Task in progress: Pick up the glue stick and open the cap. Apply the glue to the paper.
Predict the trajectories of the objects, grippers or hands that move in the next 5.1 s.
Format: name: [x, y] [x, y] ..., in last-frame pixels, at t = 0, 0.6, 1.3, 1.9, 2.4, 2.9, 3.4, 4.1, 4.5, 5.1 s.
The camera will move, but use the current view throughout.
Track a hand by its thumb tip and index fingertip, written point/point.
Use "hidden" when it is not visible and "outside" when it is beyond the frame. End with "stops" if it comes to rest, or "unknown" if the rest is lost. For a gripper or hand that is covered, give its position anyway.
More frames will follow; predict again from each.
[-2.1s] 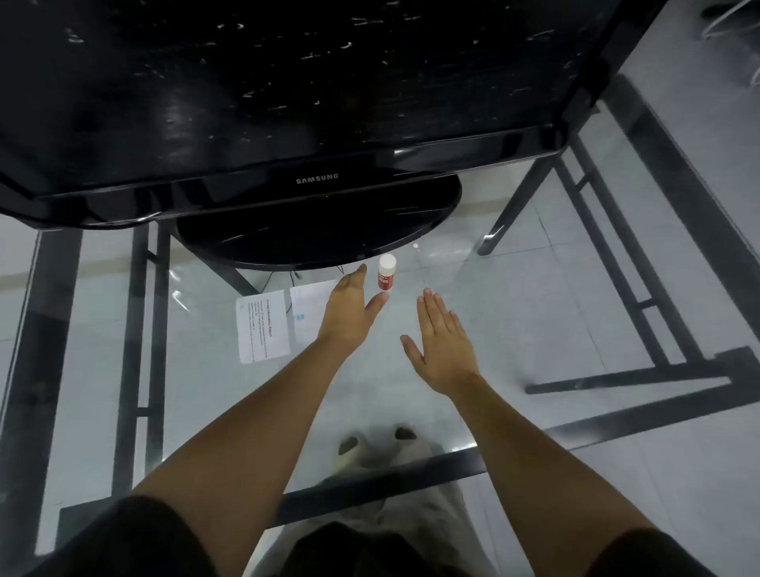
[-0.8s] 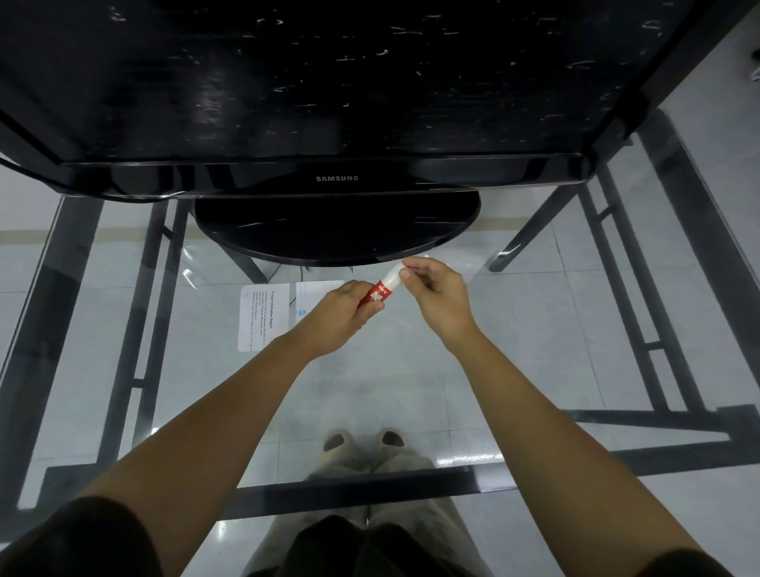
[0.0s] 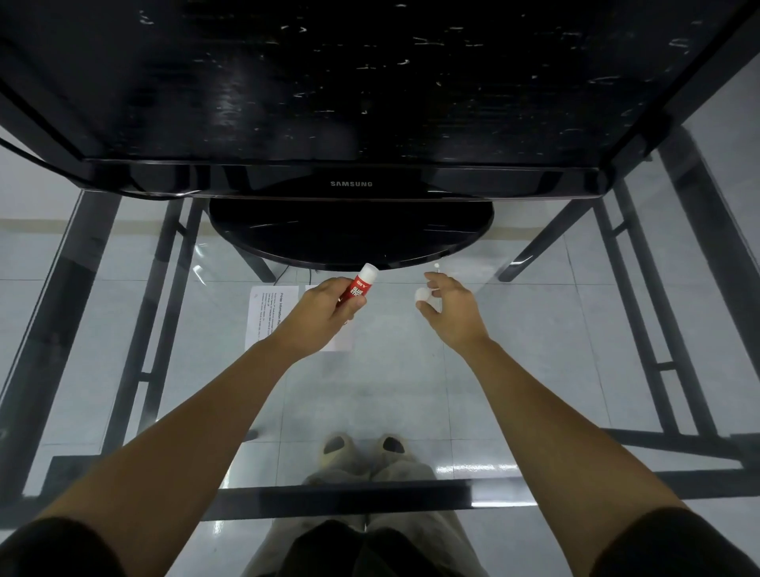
red and white glue stick: [359, 288] [374, 269] [356, 278] [341, 276] [340, 273] [340, 271] [339, 269] [289, 279] [263, 278] [294, 311]
white paper with blue marks: [336, 330] [336, 330] [336, 330] [336, 330] [336, 330] [336, 330] [336, 330] [336, 330] [336, 330] [355, 326]
left hand: [362, 298]/[358, 290] [370, 291]/[343, 267] [331, 302]/[339, 292] [323, 304]/[318, 294] [315, 300]/[313, 288] [320, 301]/[314, 290] [313, 296]/[316, 290] [267, 305]/[271, 291] [241, 305]/[248, 294] [272, 316]/[280, 306]
right hand: [421, 304]/[429, 274] [387, 266]/[380, 271] [365, 267]/[360, 268] [351, 265]/[346, 264] [350, 261]/[344, 258] [351, 261]/[343, 257] [349, 261]/[342, 259] [336, 292]/[355, 275] [324, 336]/[351, 309] [360, 344]/[371, 317]

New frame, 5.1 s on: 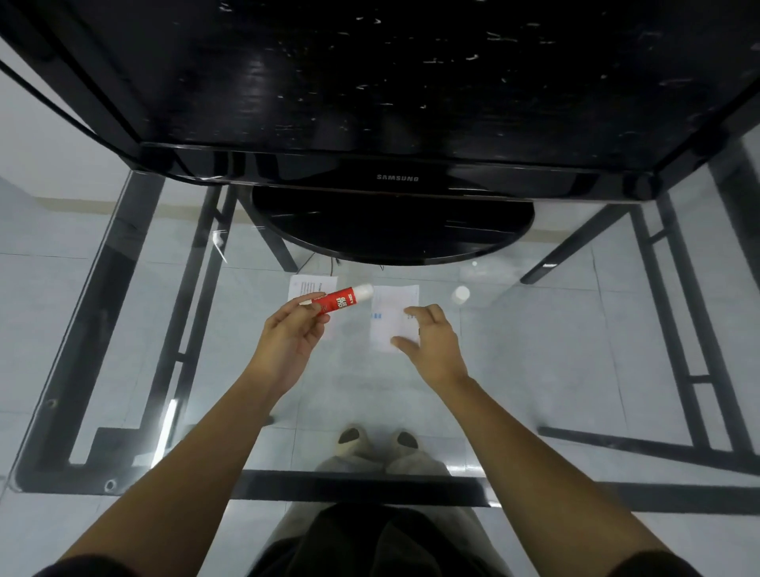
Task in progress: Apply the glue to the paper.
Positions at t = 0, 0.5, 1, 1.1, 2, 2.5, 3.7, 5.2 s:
red and white glue stick: [336, 300] [346, 303] [352, 308] [360, 319] [374, 328] [376, 323] [378, 293] [384, 278]
left hand: [315, 304]/[324, 294] [329, 295]/[342, 292] [364, 315]/[361, 307] [374, 330]/[373, 316] [383, 339]/[381, 326] [384, 335]/[381, 323] [384, 304]/[381, 290] [394, 296]/[391, 277]

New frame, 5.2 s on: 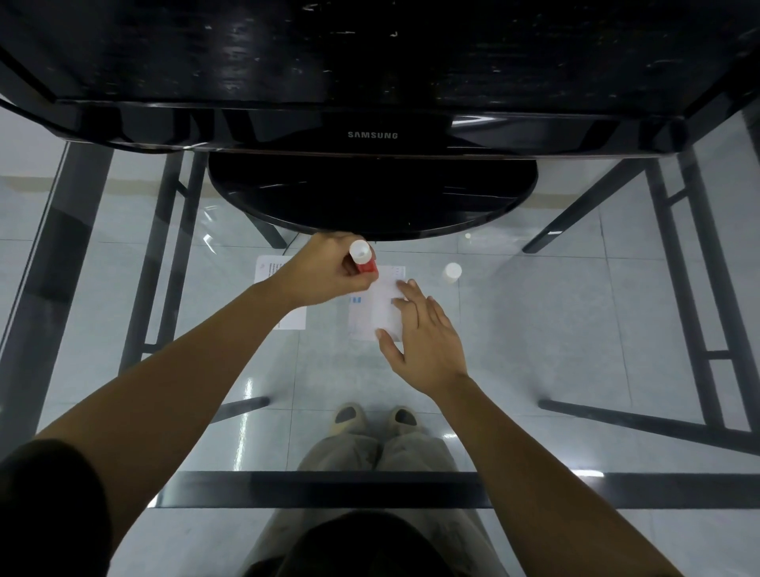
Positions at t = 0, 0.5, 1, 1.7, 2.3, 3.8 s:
red and white glue stick: [363, 258] [374, 256] [383, 261] [392, 253] [372, 262] [385, 306]
left hand: [375, 279]/[371, 257] [386, 282]/[382, 262] [392, 282]/[389, 260] [399, 274]/[395, 254] [387, 286]/[383, 268] [392, 323]/[391, 310]
right hand: [378, 328]/[393, 297] [380, 329]/[398, 305] [380, 329]/[396, 303] [379, 330]/[397, 304] [397, 326]/[393, 299] [396, 335]/[398, 289]

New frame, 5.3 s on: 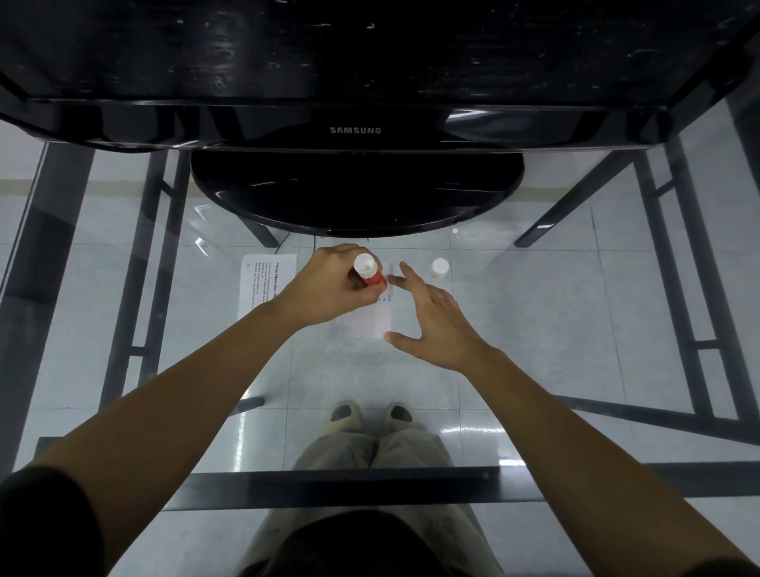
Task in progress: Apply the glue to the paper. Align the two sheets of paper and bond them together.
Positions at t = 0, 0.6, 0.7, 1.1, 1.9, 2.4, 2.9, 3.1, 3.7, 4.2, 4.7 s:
red and white glue stick: [369, 271] [355, 299] [346, 283] [341, 291] [323, 294] [320, 290] [400, 241] [419, 238] [421, 244] stops
white paper with black text: [266, 283] [266, 283] [266, 283] [266, 283] [266, 283] [266, 283] [266, 283] [266, 283] [266, 283] [264, 288] [287, 296]
left hand: [382, 292]/[378, 277] [363, 310]/[361, 294] [358, 299]/[355, 284] [353, 310]/[351, 295] [339, 304]/[333, 288] [320, 287]/[305, 300] [411, 256]/[403, 232] [424, 256]/[421, 232] [389, 262]/[386, 221] [274, 310]/[267, 282] [295, 325]/[290, 299]
right hand: [381, 333]/[398, 265] [384, 334]/[396, 267] [383, 335]/[395, 268] [383, 334]/[394, 271] [387, 332]/[383, 294] [387, 330]/[384, 293] [426, 327]/[450, 292] [426, 328]/[453, 288] [424, 326]/[451, 288] [364, 320]/[402, 292] [366, 324]/[402, 286]

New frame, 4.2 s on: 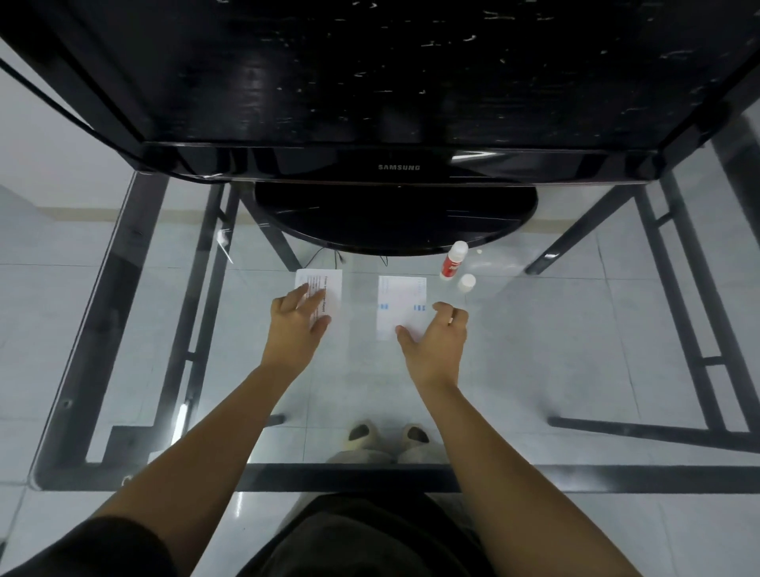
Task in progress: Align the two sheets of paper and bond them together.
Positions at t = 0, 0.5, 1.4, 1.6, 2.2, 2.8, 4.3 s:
white paper with blue marks: [401, 308] [401, 308] [405, 303] [427, 314] [433, 311] [398, 305] [391, 316]
white paper with black text: [318, 296] [337, 303] [342, 310] [362, 315] [390, 314] [382, 322] hidden
left hand: [323, 316]/[317, 293] [341, 329]/[337, 307] [338, 327]/[331, 303] [358, 328]/[351, 305] [383, 316]/[373, 298] [388, 275]/[391, 279] [370, 300]/[364, 285]
right hand: [402, 326]/[435, 302] [403, 329]/[435, 297] [411, 330]/[421, 302] [430, 335]/[439, 309] [436, 332]/[443, 303] [386, 324]/[406, 302] [412, 300]/[418, 290]

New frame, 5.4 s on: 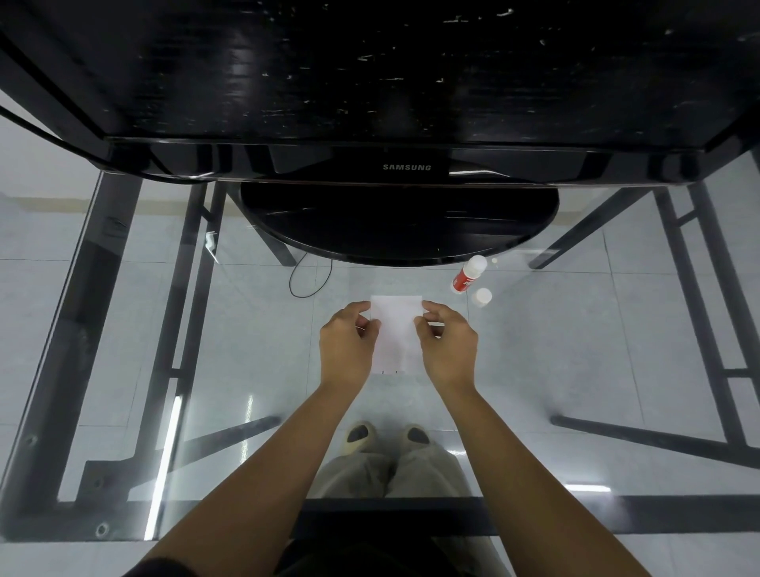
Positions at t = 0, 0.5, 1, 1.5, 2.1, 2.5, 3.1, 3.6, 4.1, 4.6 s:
left hand: [373, 318]/[366, 299] [373, 317]/[365, 298] [371, 318]/[371, 297] [373, 321]/[370, 295] [379, 342]/[365, 298] [379, 350]/[361, 311] [371, 369]/[362, 337] [374, 358]/[364, 319] [395, 389]/[384, 345] [401, 369]/[386, 318]
right hand: [419, 316]/[425, 301] [419, 315]/[424, 300] [416, 310]/[420, 316] [408, 345]/[416, 303] [402, 341]/[409, 303] [402, 341]/[409, 302] [404, 368]/[410, 303] [409, 353]/[413, 300] stops

